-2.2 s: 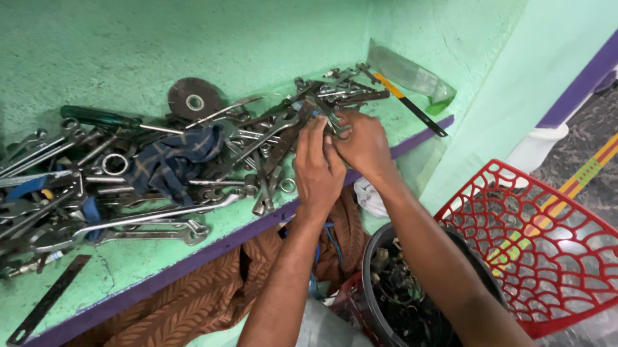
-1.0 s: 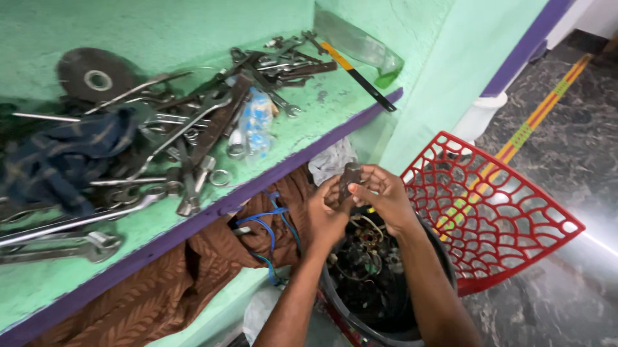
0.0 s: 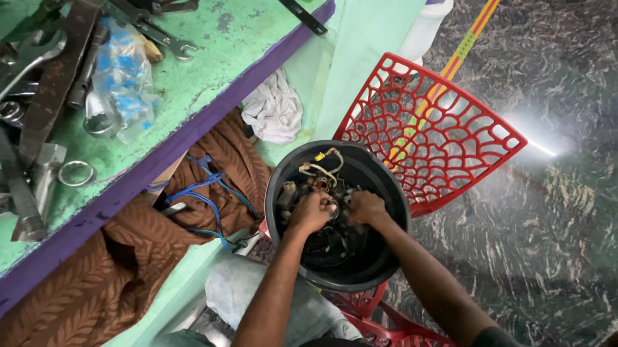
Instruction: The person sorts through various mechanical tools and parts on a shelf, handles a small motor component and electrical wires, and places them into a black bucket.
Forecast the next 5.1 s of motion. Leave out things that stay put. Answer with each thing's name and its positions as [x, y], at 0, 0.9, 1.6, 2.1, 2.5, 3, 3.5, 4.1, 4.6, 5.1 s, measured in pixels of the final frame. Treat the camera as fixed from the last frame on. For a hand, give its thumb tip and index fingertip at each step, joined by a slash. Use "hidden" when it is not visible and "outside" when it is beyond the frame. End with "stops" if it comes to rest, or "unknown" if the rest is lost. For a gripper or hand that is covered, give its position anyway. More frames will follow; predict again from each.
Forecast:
clear plastic packet with blue print: [124, 79] [124, 79] [124, 79] [121, 71] [127, 39] outside outside [270, 141] [292, 181] [308, 193]
left hand: [333, 208]/[328, 199] [314, 182]/[309, 191] [143, 210]/[149, 198] [166, 177]/[172, 165] [159, 142]/[111, 113] [160, 100]/[110, 90] [175, 98]/[163, 69] [269, 128]/[283, 125] [304, 139]/[306, 141] [322, 158]/[307, 123]
right hand: [350, 222]/[356, 208] [317, 192]/[319, 185] [74, 148]/[64, 98] [153, 132]/[146, 99] [193, 48]/[172, 33] outside [317, 38]/[308, 24] [313, 162]/[323, 128] [313, 166]/[308, 150] [326, 164]/[321, 141]

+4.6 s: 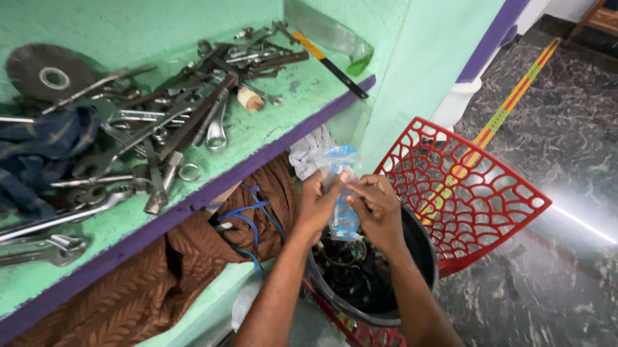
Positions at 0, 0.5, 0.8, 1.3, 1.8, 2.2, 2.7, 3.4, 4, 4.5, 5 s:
clear plastic packet with blue print: [343, 193] [355, 199] [363, 200] [373, 217] [372, 208] [367, 206] [352, 240] stops
cream motor component with black wire: [249, 98] [249, 98] [249, 98] [249, 98] [249, 98] [249, 98] [249, 98] [236, 101] [271, 59] [292, 81] [316, 171]
left hand: [345, 177]/[346, 179] [358, 194]/[347, 166] [358, 199]/[357, 202] [359, 231]/[349, 219] [353, 237]/[345, 226] [354, 239]/[345, 227] [350, 226]/[348, 225] [237, 135]/[231, 112] [243, 143]/[232, 128] [253, 137]/[249, 137] [311, 176]/[302, 162]
right hand: [349, 200]/[347, 186] [360, 199]/[358, 180] [366, 206]/[372, 178] [377, 218]/[378, 212] [384, 214]/[391, 198] [374, 214]/[380, 205] [382, 210]/[386, 213] [236, 112]/[238, 88] [280, 46]/[277, 53] [311, 77]/[302, 75] [327, 182]/[322, 163]

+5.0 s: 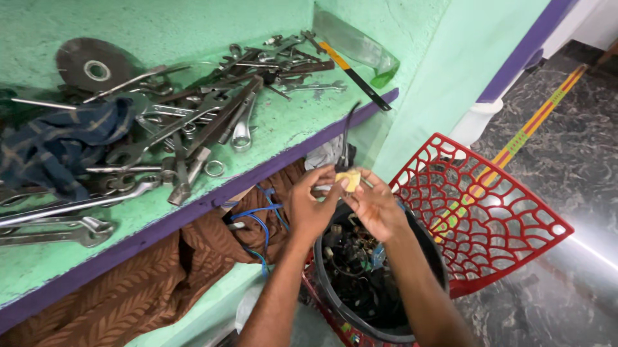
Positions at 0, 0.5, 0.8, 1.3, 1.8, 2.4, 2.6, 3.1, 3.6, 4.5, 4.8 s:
cream motor component with black wire: [348, 177] [360, 206] [366, 219] [365, 230] [363, 227] [367, 236] stops
small black cylindrical part: hidden hidden hidden hidden hidden hidden [263, 76] [267, 75] [275, 68] [289, 55] [317, 42]
left hand: [343, 182]/[335, 167] [355, 206]/[353, 196] [355, 218]/[355, 208] [344, 222]/[341, 216] [343, 225]/[341, 217] [308, 116]/[307, 109] [292, 119]/[290, 107] [295, 122]/[289, 111] [295, 124]/[290, 117] [294, 126]/[289, 115] [294, 122]/[269, 91]
right hand: [358, 189]/[354, 170] [368, 214]/[367, 197] [366, 225]/[371, 210] [368, 233]/[362, 217] [364, 229]/[362, 219] [313, 107]/[305, 87] [269, 84]/[271, 69] [262, 81]/[271, 68] [270, 75]/[268, 64] [297, 44]/[284, 48] [333, 39]/[312, 30]

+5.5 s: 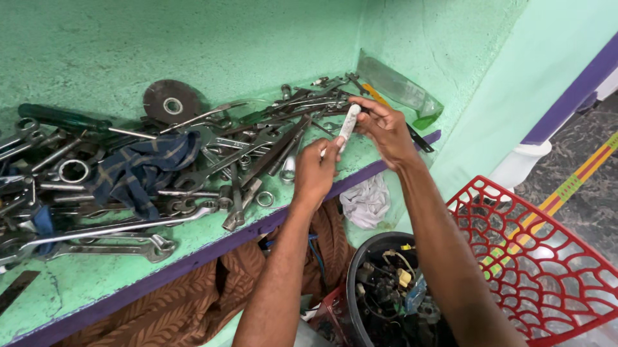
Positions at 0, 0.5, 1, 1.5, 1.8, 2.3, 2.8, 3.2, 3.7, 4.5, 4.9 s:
small black cylindrical part: [362, 113] [387, 140] [396, 228] [376, 268] hidden hidden hidden hidden hidden hidden hidden
flat silver metal strip: [348, 125] [365, 134] [378, 218] [367, 243] [377, 252] [388, 292] hidden hidden hidden hidden hidden
blue checked cloth: [140, 169] [140, 169] [140, 169] [140, 169] [140, 169] [140, 169] [140, 169] [140, 169] [140, 169] [122, 181] [139, 120]
left hand: [341, 140]/[339, 158] [354, 147]/[345, 158] [370, 230]/[371, 228] [368, 258]/[367, 252] [371, 266]/[373, 261] [386, 289]/[389, 283] [386, 285]/[386, 281] [392, 266]/[386, 268] [304, 232]/[297, 230] [113, 222]/[94, 196] [134, 217]/[98, 189]
right hand: [361, 115]/[351, 98] [397, 132]/[379, 131] [399, 225]/[393, 223] [381, 280]/[381, 263] [387, 260]/[391, 236] [392, 307]/[395, 302] [401, 322]/[402, 324] [385, 283]/[383, 277] [318, 231]/[316, 224] [140, 183]/[135, 158] [193, 112]/[183, 94]

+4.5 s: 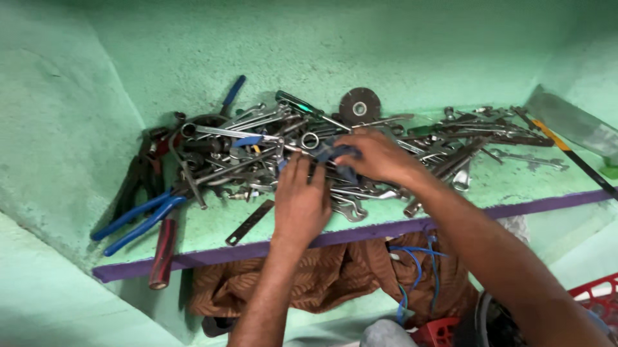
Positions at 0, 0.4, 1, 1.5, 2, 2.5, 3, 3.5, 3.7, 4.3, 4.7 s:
blue checked cloth: [340, 157] [393, 117] [393, 153] stops
green-handled screwdriver: [311, 111] [311, 111] [298, 106] [304, 108] [309, 107] [305, 102] [314, 89] [323, 75] [319, 77] [305, 116] [305, 116]
grey metal carburetor: hidden hidden hidden hidden hidden hidden hidden [318, 111] [314, 113] [296, 90] [301, 85]
left hand: [324, 184]/[319, 162] [339, 185]/[321, 158] [348, 191]/[321, 151] [351, 189]/[324, 148] [351, 188]/[326, 152] [350, 185]/[325, 154] stops
right hand: [338, 162]/[336, 143] [398, 119]/[394, 103] [320, 126]/[304, 119] [314, 120]/[305, 118] [320, 113]/[308, 107] [325, 137]/[293, 115] [315, 128]/[296, 114] [329, 118]/[313, 94] [329, 116]/[314, 96] [298, 111]/[301, 79] [301, 87]/[302, 77]

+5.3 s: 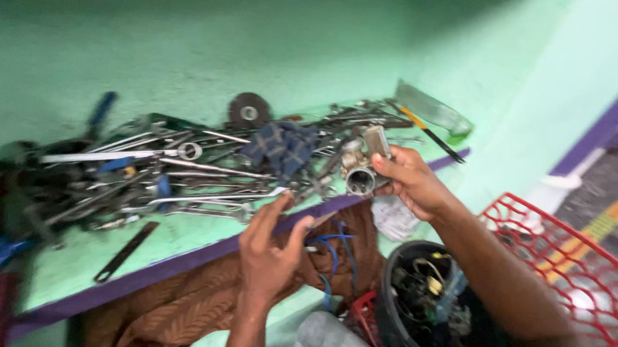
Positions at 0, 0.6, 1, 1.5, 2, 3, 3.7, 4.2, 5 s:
grey metal carburetor: [364, 161] [455, 255] [448, 264] [468, 280] [436, 320] [430, 340] [430, 340] [430, 340] hidden
black bucket: [442, 301] [442, 301] [442, 301] [442, 301] [442, 301] [446, 307] [441, 304] [446, 297] [441, 287]
left hand: [308, 219]/[289, 192] [465, 282]/[436, 221] [472, 285]/[434, 239] [428, 284]/[422, 256] [425, 273]/[422, 263] [417, 316]/[406, 316] [435, 322]/[424, 304] [437, 303]/[433, 301] [347, 256]/[344, 251]
right hand: [376, 157]/[361, 157] [464, 239]/[456, 260] [472, 272]/[461, 264] [465, 295]/[471, 267] [443, 338]/[437, 308] [456, 256]/[473, 247] [468, 263]/[463, 245] [468, 266]/[465, 251] [364, 246]/[356, 243]

